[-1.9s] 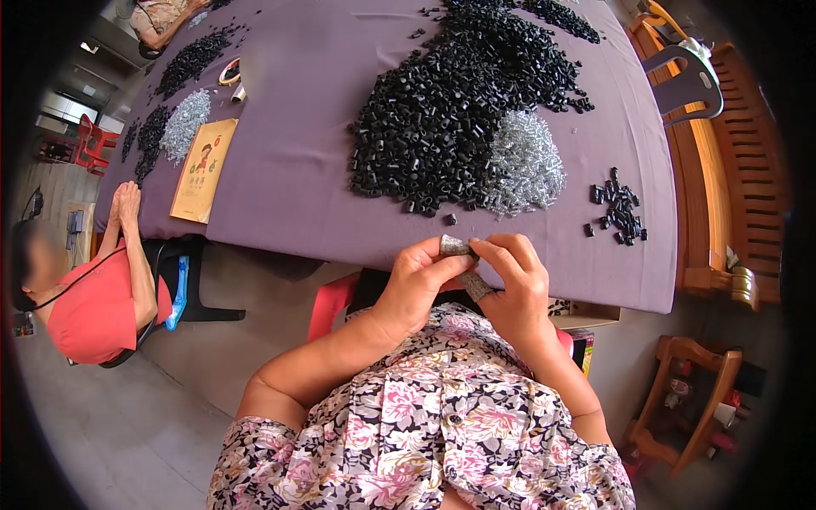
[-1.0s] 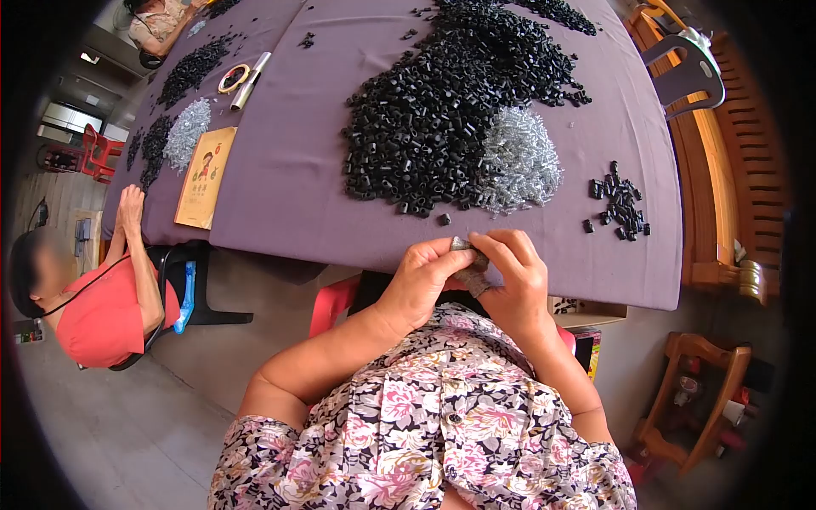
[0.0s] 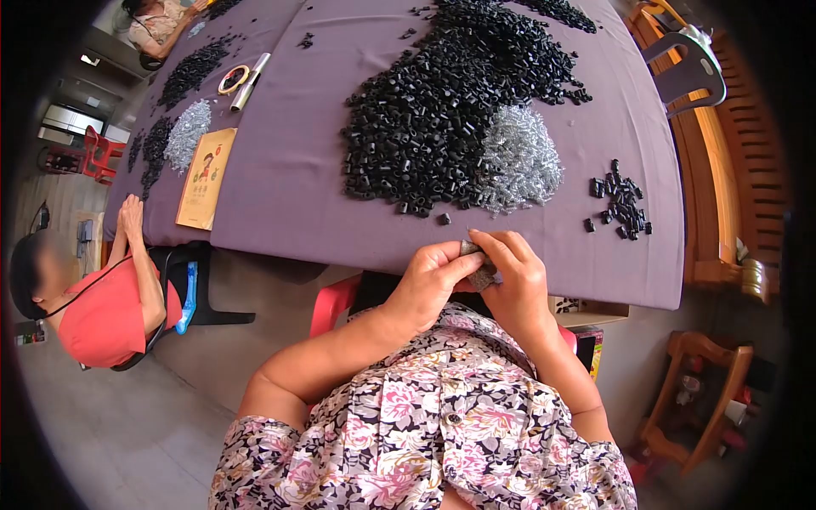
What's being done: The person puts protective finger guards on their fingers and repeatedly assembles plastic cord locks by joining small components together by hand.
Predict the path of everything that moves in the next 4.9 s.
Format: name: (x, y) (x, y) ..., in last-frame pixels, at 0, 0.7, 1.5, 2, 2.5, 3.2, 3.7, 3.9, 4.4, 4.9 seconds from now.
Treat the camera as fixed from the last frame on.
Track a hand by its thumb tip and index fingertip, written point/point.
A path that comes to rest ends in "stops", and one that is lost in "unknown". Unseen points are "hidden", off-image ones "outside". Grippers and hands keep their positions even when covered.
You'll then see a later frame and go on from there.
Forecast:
right hand: (484, 273)/(475, 234) (483, 268)/(478, 229) (489, 267)/(484, 230) (492, 273)/(483, 233) (491, 277)/(485, 235) (494, 279)/(485, 236) (491, 276)/(480, 234) (490, 276)/(478, 233) (492, 279)/(478, 235) (503, 269)/(486, 243)

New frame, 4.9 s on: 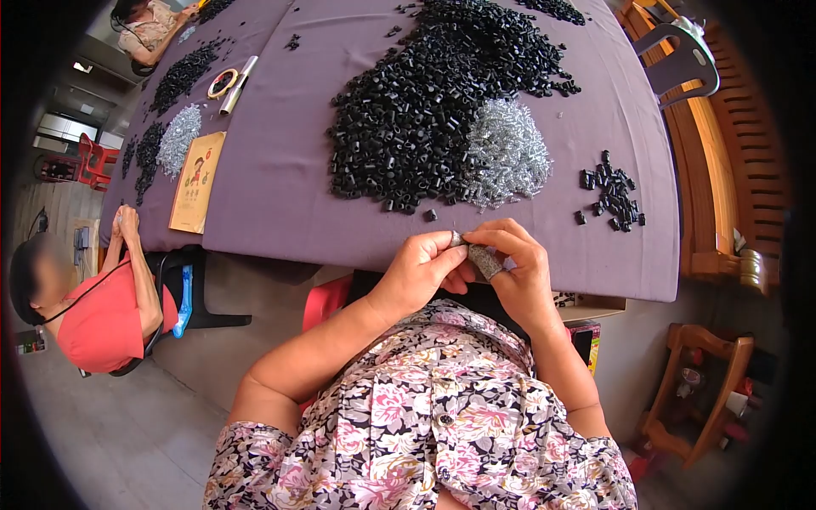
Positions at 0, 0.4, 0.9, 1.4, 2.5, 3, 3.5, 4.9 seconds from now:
right hand: (490, 264)/(472, 238) (481, 263)/(472, 239) (477, 264)/(471, 240) (474, 267)/(468, 243) (478, 270)/(469, 246) (478, 267)/(468, 244) (469, 274)/(462, 226) (471, 259)/(472, 219)

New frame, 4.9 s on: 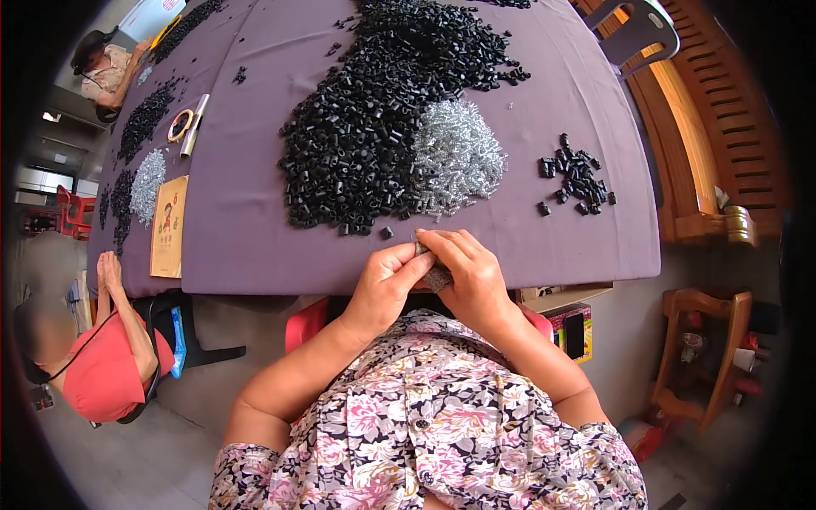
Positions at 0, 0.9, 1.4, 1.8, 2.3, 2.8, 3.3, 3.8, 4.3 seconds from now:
left hand: (426, 255)/(443, 259) (419, 263)/(440, 265) (418, 255)/(436, 262) (406, 248)/(428, 252) (415, 252)/(432, 264) (408, 249)/(429, 249) (412, 248)/(431, 245) (420, 247)/(434, 244) (413, 236)/(431, 236)
right hand: (430, 272)/(423, 233) (432, 284)/(417, 243) (432, 277)/(410, 240) (420, 268)/(399, 232) (426, 273)/(406, 236) (420, 269)/(403, 227) (430, 274)/(403, 224) (431, 263)/(411, 218) (425, 258)/(409, 211)

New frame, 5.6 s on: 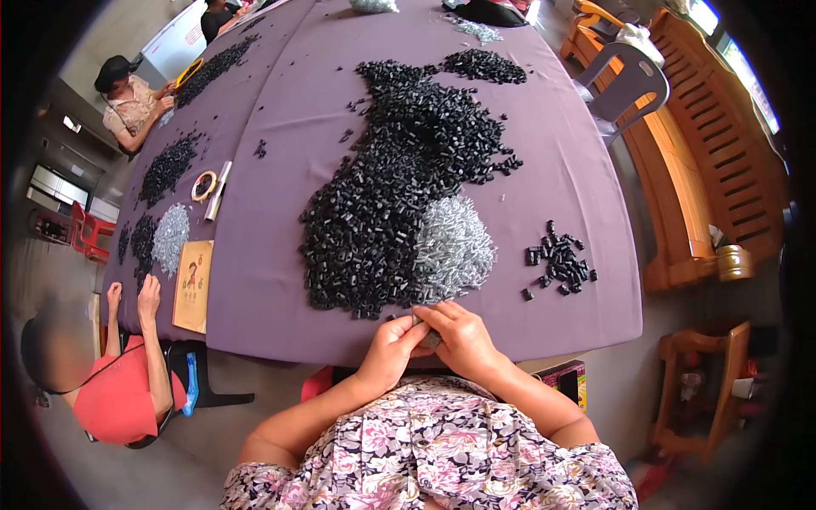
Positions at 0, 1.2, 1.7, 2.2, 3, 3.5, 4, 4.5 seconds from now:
black plastic cord lock body: (390, 317) (391, 318) hidden hidden hidden hidden (418, 344) (407, 341)
left hand: (424, 321)/(438, 324) (385, 325)/(382, 313) (392, 331)/(387, 322) (394, 332)/(389, 323) (394, 336)/(387, 327) (389, 334)/(384, 325) (416, 350)/(419, 340) (413, 376)/(420, 369)
right hand: (435, 337)/(420, 308) (520, 306)/(516, 280) (479, 328)/(459, 301) (477, 333)/(456, 304) (475, 329)/(457, 301) (473, 327)/(463, 311) (436, 353)/(425, 337) (419, 370)/(415, 353)

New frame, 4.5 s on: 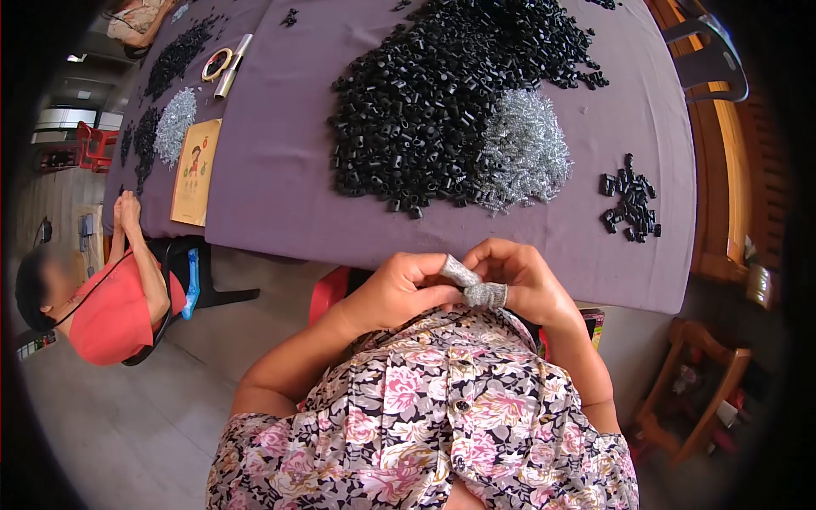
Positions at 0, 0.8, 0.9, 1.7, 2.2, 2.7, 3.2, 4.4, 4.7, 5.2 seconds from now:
black plastic cord lock body: (453, 250) (430, 239) (427, 239) (437, 242) (438, 245) (448, 251) hidden hidden hidden hidden
black plastic cord lock plunger: hidden (454, 214) (455, 215) (451, 243) (454, 250) (455, 252) hidden hidden hidden hidden
left hand: (459, 298)/(469, 289) (424, 243)/(433, 231) (423, 243)/(431, 230) (432, 246)/(438, 234) (434, 251)/(440, 238) (441, 253)/(447, 243) (459, 252)/(466, 243) (465, 255)/(472, 251) (469, 249)/(476, 245) (456, 241)/(472, 241)
right hand: (469, 292)/(465, 268) (489, 235)/(478, 214) (473, 230)/(463, 209) (468, 258)/(460, 235) (464, 263)/(454, 247) (463, 260)/(460, 249) (472, 251)/(475, 246) (478, 258)/(478, 249) (481, 259)/(482, 237) (463, 267)/(455, 216)

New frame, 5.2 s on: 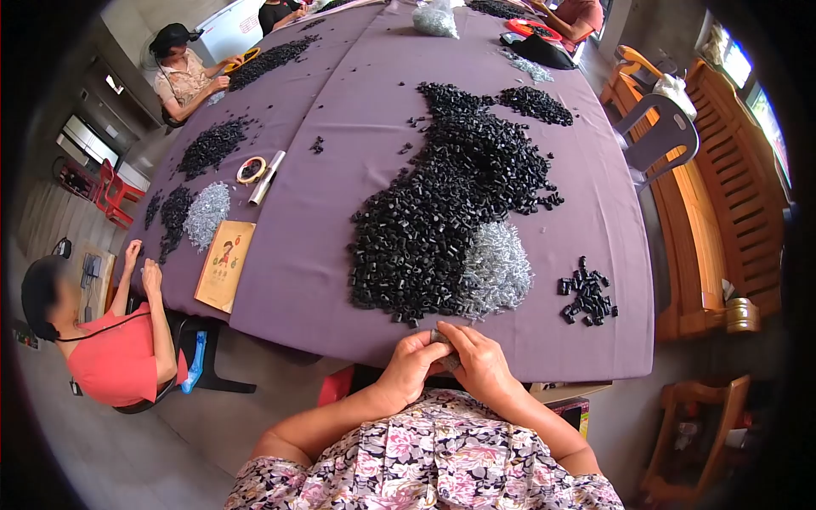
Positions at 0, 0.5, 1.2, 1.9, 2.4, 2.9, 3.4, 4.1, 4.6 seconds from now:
left hand: (444, 341)/(456, 341) (449, 341)/(462, 347) (456, 350)/(468, 359) (462, 348)/(469, 360) (465, 349)/(470, 362) (464, 345)/(469, 359) (455, 350)/(463, 355) (428, 329)/(430, 315) (410, 335)/(409, 322)
right hand: (450, 361)/(443, 322) (458, 365)/(447, 324) (461, 364)/(457, 336) (462, 361)/(456, 331) (467, 361)/(457, 333) (468, 355)/(459, 334) (492, 354)/(492, 332) (517, 334)/(517, 323) (493, 338)/(482, 317)

